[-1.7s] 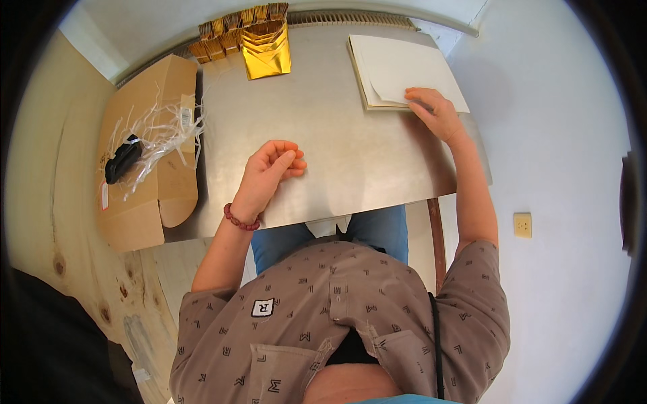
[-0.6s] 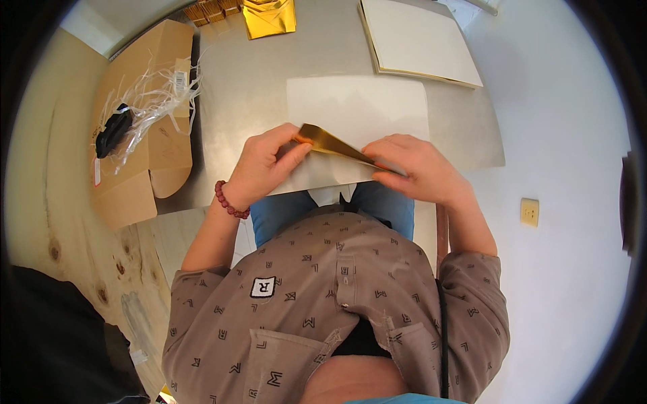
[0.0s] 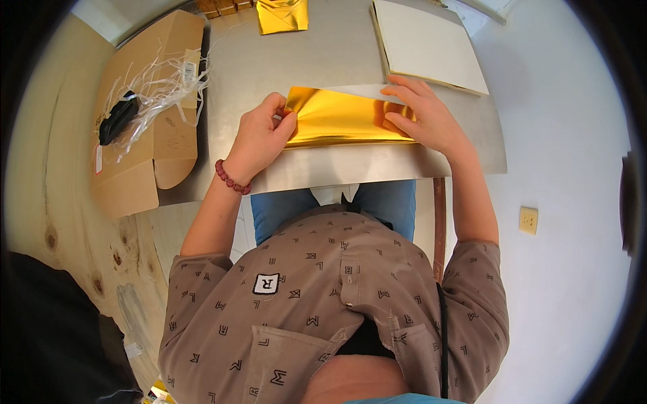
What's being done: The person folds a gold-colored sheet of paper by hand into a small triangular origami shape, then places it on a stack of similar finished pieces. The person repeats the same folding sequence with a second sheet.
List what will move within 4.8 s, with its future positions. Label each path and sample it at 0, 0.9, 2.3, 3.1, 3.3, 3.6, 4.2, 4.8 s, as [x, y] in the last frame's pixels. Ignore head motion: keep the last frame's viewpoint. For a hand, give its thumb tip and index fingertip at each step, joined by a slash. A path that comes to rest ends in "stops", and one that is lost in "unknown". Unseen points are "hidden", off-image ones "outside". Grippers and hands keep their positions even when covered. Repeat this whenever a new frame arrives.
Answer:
gold foil paper sheet with white back: [349, 116] [339, 125] [352, 142] [348, 151] [349, 150] [348, 151] [348, 153] [340, 138]
left hand: [292, 117]/[288, 113] [331, 121]/[334, 81] [372, 75]/[369, 69] [359, 79]/[363, 73] [355, 83]/[363, 73] [358, 81]/[365, 77] [360, 81]/[362, 80] [323, 31]/[320, 39]
right hand: [392, 115]/[388, 95] [372, 125]/[377, 112] [402, 83]/[403, 81] [395, 89]/[402, 89] [395, 92]/[404, 90] [395, 91]/[404, 89] [398, 90]/[403, 88] [409, 77]/[410, 73]

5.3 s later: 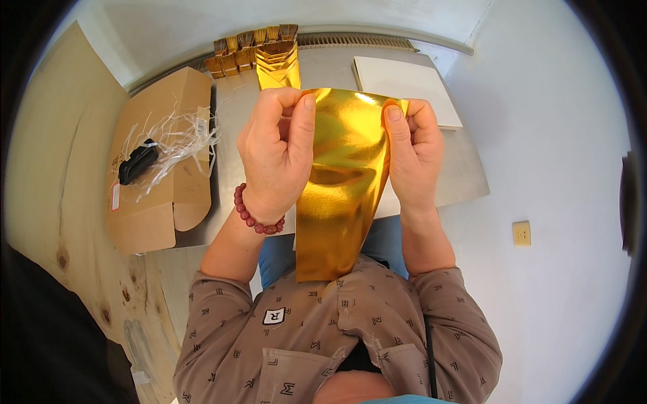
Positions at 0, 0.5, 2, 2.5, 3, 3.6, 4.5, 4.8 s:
gold foil paper sheet with white back: [342, 182] [342, 182] [347, 196] [335, 160] [328, 161] [328, 186] stops
left hand: [308, 101]/[303, 104] [307, 110]/[306, 112] [345, 148]/[344, 143] [281, 155]/[282, 152] [264, 153]/[265, 150] [291, 167]/[285, 172] [314, 177]/[328, 159] [312, 175]/[328, 160]
right hand: [388, 109]/[387, 113] [409, 110]/[395, 119] [378, 118]/[378, 113] [425, 93]/[422, 92] [436, 98]/[431, 95] [385, 149]/[384, 153] [382, 151]/[383, 149] [369, 158]/[363, 150]

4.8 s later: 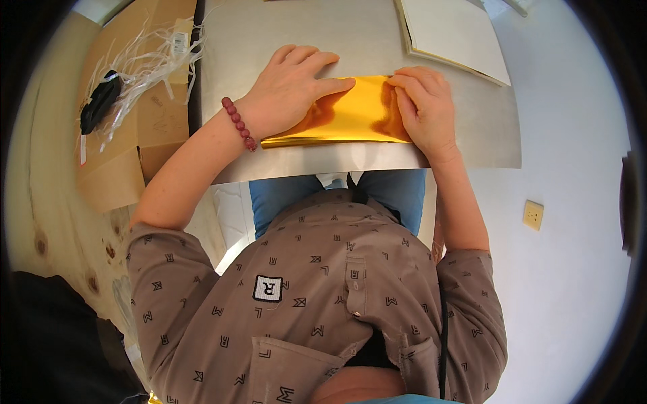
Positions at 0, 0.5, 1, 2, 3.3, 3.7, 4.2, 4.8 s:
left hand: [325, 99]/[348, 82] [325, 94]/[344, 77] [339, 126]/[347, 78] [360, 121]/[343, 75] [356, 135]/[343, 69] unknown
right hand: [402, 90]/[396, 78] [375, 136]/[361, 101] [379, 122]/[361, 98] [370, 135]/[360, 95] [401, 130]/[399, 90] [368, 128]/[359, 90] [372, 132]/[359, 87] [371, 133]/[361, 89]

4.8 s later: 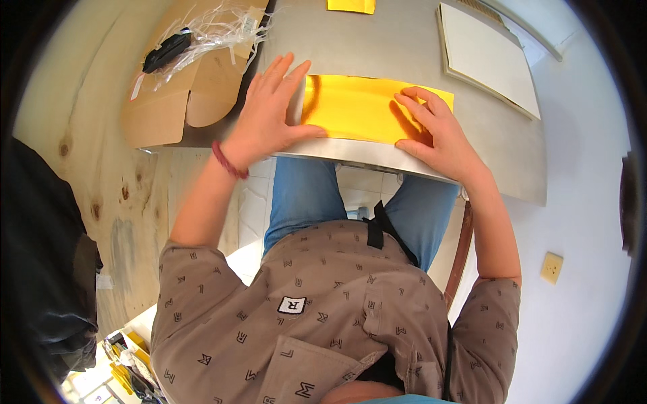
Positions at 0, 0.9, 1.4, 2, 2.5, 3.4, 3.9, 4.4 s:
gold foil paper sheet with white back: [376, 109] [372, 115] [368, 114] [373, 109] [377, 108] [399, 117] [402, 114] [403, 108]
left hand: [325, 127]/[316, 70] [324, 146]/[327, 101] [312, 142]/[319, 100] [316, 127]/[320, 89] [367, 184]/[370, 139] [346, 145]/[348, 119] [323, 152]/[325, 130] [335, 128]/[323, 122]
right hand: [402, 141]/[399, 98] [413, 153]/[404, 118] [412, 154]/[406, 119] [402, 156]/[390, 131] [393, 162]/[384, 129] [418, 146]/[420, 139] [379, 164]/[385, 154] [394, 132]/[397, 130]

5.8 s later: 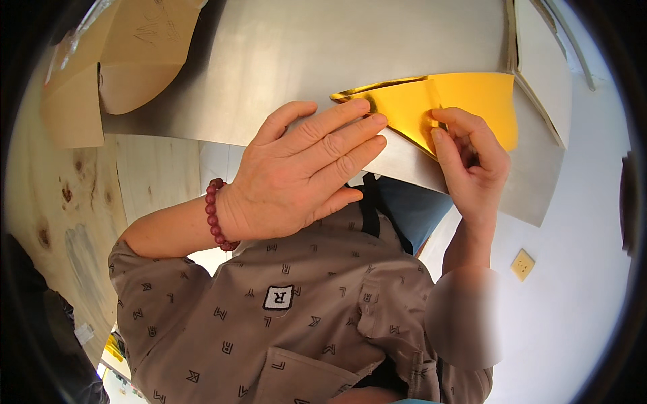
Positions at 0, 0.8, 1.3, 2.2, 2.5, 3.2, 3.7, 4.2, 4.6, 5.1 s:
gold foil paper sheet with white back: [440, 103] [433, 106] [440, 103] [450, 103] [450, 102] [450, 101] [451, 100] [441, 95] [447, 97] [455, 111]
left hand: [354, 192]/[377, 140] [353, 192]/[379, 132] [345, 193]/[376, 134] [345, 196]/[365, 127] [344, 192]/[361, 124] [341, 188]/[359, 121] [351, 187]/[373, 120] [372, 187]/[398, 133] [341, 158]/[354, 103] [345, 153]/[358, 96]
right hand: [435, 132]/[436, 118] [445, 133]/[447, 116] [440, 133]/[442, 118] [435, 130]/[435, 112] [437, 128]/[436, 112] [436, 127]/[433, 108] [428, 126]/[433, 106] [430, 119]/[433, 100] [431, 117]/[434, 99] [370, 138]/[379, 107]

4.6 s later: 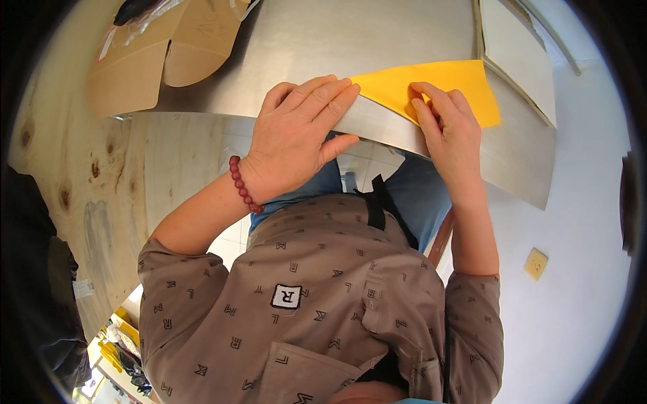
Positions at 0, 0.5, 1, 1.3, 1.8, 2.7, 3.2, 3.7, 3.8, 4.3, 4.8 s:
gold foil paper sheet with white back: [427, 83] [434, 92] [440, 93] [435, 92] [420, 76] [418, 70] [412, 74] [418, 98] [421, 101] [417, 104] [415, 108]
left hand: [347, 140]/[354, 92] [351, 137]/[357, 88] [346, 134]/[354, 88] [327, 132]/[347, 102] [368, 148]/[389, 136] [383, 142]/[395, 137] [422, 163]/[436, 158] [432, 180]/[431, 168] [413, 121]/[412, 108] [378, 96]/[391, 74] [364, 131]/[376, 86]
right hand: [419, 103]/[419, 89] [370, 121]/[374, 95] [425, 157]/[430, 134] [433, 155]/[436, 135] [449, 99]/[452, 87] [444, 98]/[460, 95] [454, 88]/[453, 83] [441, 100]/[448, 98] [437, 101]/[444, 97] [420, 122]/[436, 95] [396, 149]/[416, 115]

